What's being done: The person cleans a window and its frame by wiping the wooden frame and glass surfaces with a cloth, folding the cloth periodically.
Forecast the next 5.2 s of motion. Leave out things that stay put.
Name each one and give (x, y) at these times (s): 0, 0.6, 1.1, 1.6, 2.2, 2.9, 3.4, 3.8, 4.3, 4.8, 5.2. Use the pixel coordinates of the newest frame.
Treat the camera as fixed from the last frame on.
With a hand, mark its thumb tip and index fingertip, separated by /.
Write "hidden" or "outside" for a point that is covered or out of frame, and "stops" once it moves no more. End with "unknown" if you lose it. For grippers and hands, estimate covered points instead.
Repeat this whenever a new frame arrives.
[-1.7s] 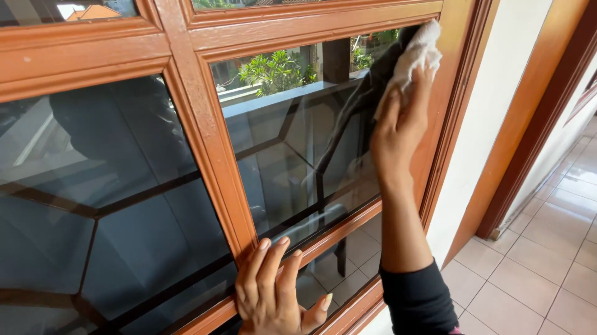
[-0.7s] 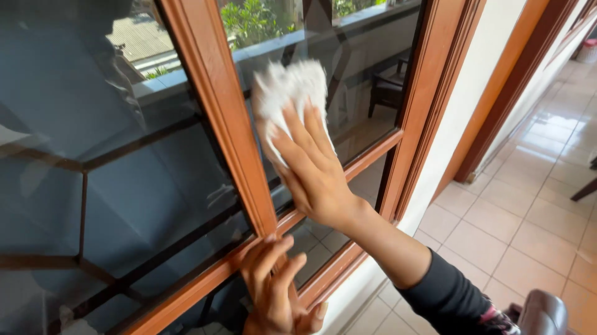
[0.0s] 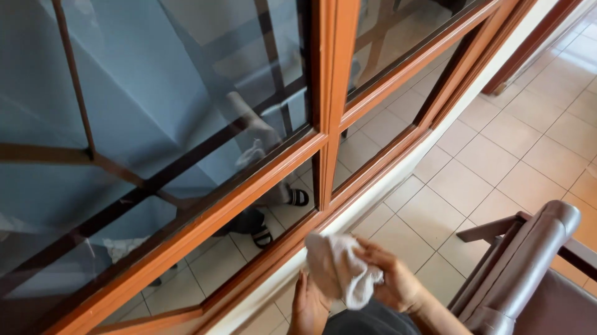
white cleaning cloth: (341, 269) (344, 285) (376, 272) (390, 257) (309, 271) (281, 266) (273, 264) (307, 231) (328, 210) (300, 239) (279, 260)
left hand: (305, 266)/(325, 258) (322, 287)/(292, 281) (364, 271)/(361, 262) (380, 260)/(377, 249) (329, 295)/(320, 279) (285, 321)/(285, 307) outside/(249, 324) outside/(241, 326) outside/(232, 328) outside outside
right hand: (363, 246)/(348, 234) (345, 266)/(341, 263) (391, 250)/(375, 245) (403, 250)/(398, 247) (336, 261)/(316, 265) (281, 277)/(298, 257) (267, 272)/(280, 258) (284, 247)/(310, 229) (315, 220)/(332, 207) (288, 254)/(305, 235) (271, 274)/(288, 253)

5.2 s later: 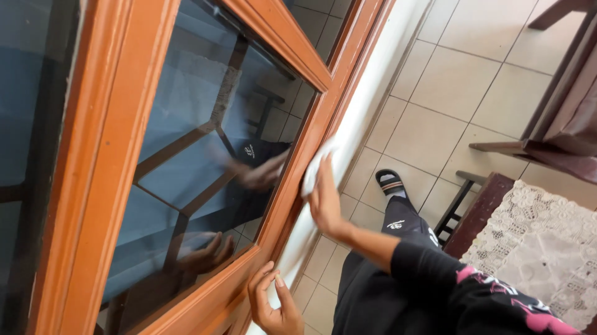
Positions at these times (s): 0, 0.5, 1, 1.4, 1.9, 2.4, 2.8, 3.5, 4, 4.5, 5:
white cleaning cloth: (318, 167) (338, 105) (326, 131) (298, 222) (305, 193) (297, 176) (340, 87) (363, 107) (326, 149) (296, 218) (304, 175)
left hand: (279, 276)/(278, 271) (282, 279)/(283, 272) (295, 277)/(295, 272) (293, 281)/(293, 276) (297, 284)/(297, 279) (299, 283)/(300, 278) (300, 284)/(300, 279) (283, 286)/(275, 276) (285, 283)/(255, 277) (279, 300)/(248, 305) (285, 314)/(268, 308)
right hand: (318, 186)/(325, 156) (330, 136)/(336, 105) (316, 159)/(323, 131) (297, 233)/(305, 205) (299, 213)/(312, 177) (287, 209)/(300, 169) (327, 129)/(344, 86) (347, 134)/(363, 101) (326, 164)/(332, 144) (295, 227)/(303, 193) (297, 198)/(312, 162)

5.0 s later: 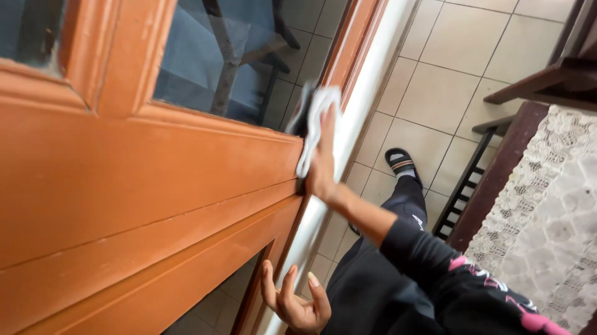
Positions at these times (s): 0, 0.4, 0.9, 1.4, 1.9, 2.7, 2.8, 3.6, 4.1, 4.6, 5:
white cleaning cloth: (317, 128) (343, 87) (337, 133) (329, 124) (321, 163) (323, 165) (312, 176) (366, 153) (369, 116) (383, 10) (388, 58)
left hand: (307, 275)/(289, 267) (304, 278)/(285, 266) (299, 278)/(277, 265) (296, 288)/(277, 271) (297, 285)/(282, 267) (299, 285)/(288, 269) (304, 285)/(293, 268) (380, 246)/(354, 243) (401, 218)/(368, 211) (414, 179)/(358, 150) (411, 166)/(353, 135)
right hand: (312, 154)/(326, 114) (336, 111)/(346, 78) (329, 149)/(345, 122) (334, 137)/(343, 111) (322, 175)/(327, 149) (306, 226)/(316, 167) (307, 245)/(315, 183) (361, 197)/(348, 171) (363, 182)/(346, 139) (377, 113)/(348, 39) (379, 119)/(364, 68)

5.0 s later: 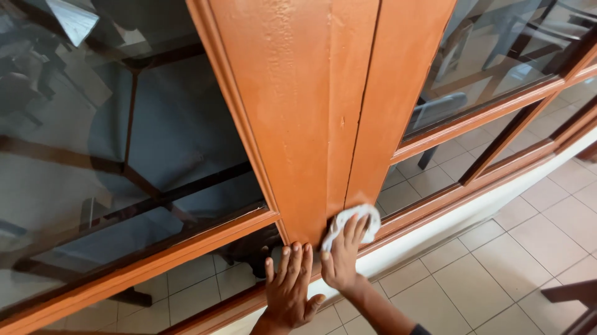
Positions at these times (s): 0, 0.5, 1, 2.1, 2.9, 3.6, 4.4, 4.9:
white cleaning cloth: (353, 225) (327, 250) (296, 257) (285, 245) (309, 241) (284, 158) (257, 60) outside
left hand: (322, 295)/(306, 248) (298, 302)/(286, 254) (260, 320)/(257, 263) outside/(253, 296) (247, 316)/(244, 298) (222, 286)/(216, 265) (219, 309)/(210, 204) (223, 292)/(212, 192)
right hand: (326, 252)/(338, 219) (305, 267)/(323, 242) (279, 271)/(304, 246) (281, 266)/(296, 237) (298, 248)/(294, 238) (270, 198)/(251, 166) (262, 144)/(216, 105) (223, 99)/(173, 18)

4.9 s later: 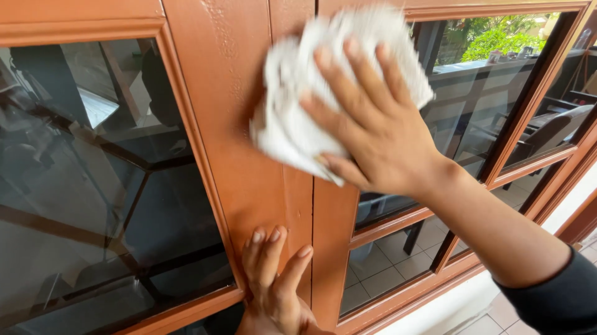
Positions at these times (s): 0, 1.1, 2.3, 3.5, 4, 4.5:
white cleaning cloth: (336, 88) (297, 173) (319, 224) (334, 111) (322, 216) (375, 169)
left hand: (319, 333)/(302, 244) (312, 317)/(274, 226) (307, 319)/(274, 236) (309, 332)/(278, 248) (308, 327)/(274, 249) (305, 323)/(275, 252)
right hand: (318, 173)/(299, 122) (288, 200)/(278, 177) (303, 246)/(291, 228) (308, 157)/(312, 104) (316, 229)/(295, 219) unknown

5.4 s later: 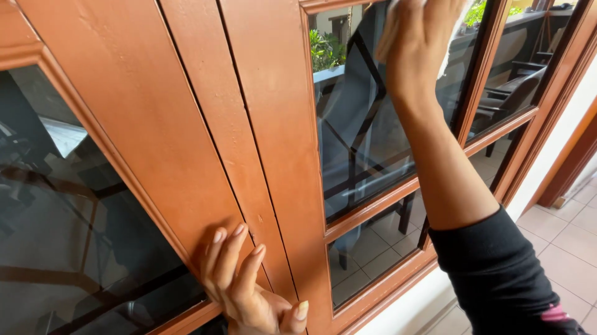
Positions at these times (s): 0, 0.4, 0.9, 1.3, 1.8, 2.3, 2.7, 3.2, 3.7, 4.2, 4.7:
white cleaning cloth: (451, 33) (289, 162) (368, 127) (434, 116) (439, 142) (416, 185) (326, 264) (401, 232) (425, 221) (421, 239) (397, 262)
left hand: (295, 300)/(258, 243) (294, 300)/(256, 244) (303, 303)/(266, 248) (318, 290)/(285, 240) (315, 272)/(290, 234) (322, 285)/(301, 250) (328, 311)/(308, 284) (333, 320)/(312, 289) (332, 329)/(308, 295) (320, 322)/(301, 301) (313, 303)/(302, 308)
right hand: (396, 5)/outside (297, 183)/(270, 142) (351, 156)/(359, 117) (410, 134)/(436, 108) (415, 162)/(441, 134) (408, 208)/(411, 187) (321, 282)/(320, 268) (382, 256)/(389, 236) (404, 239)/(423, 226) (401, 254)/(404, 239) (383, 277)/(386, 261)

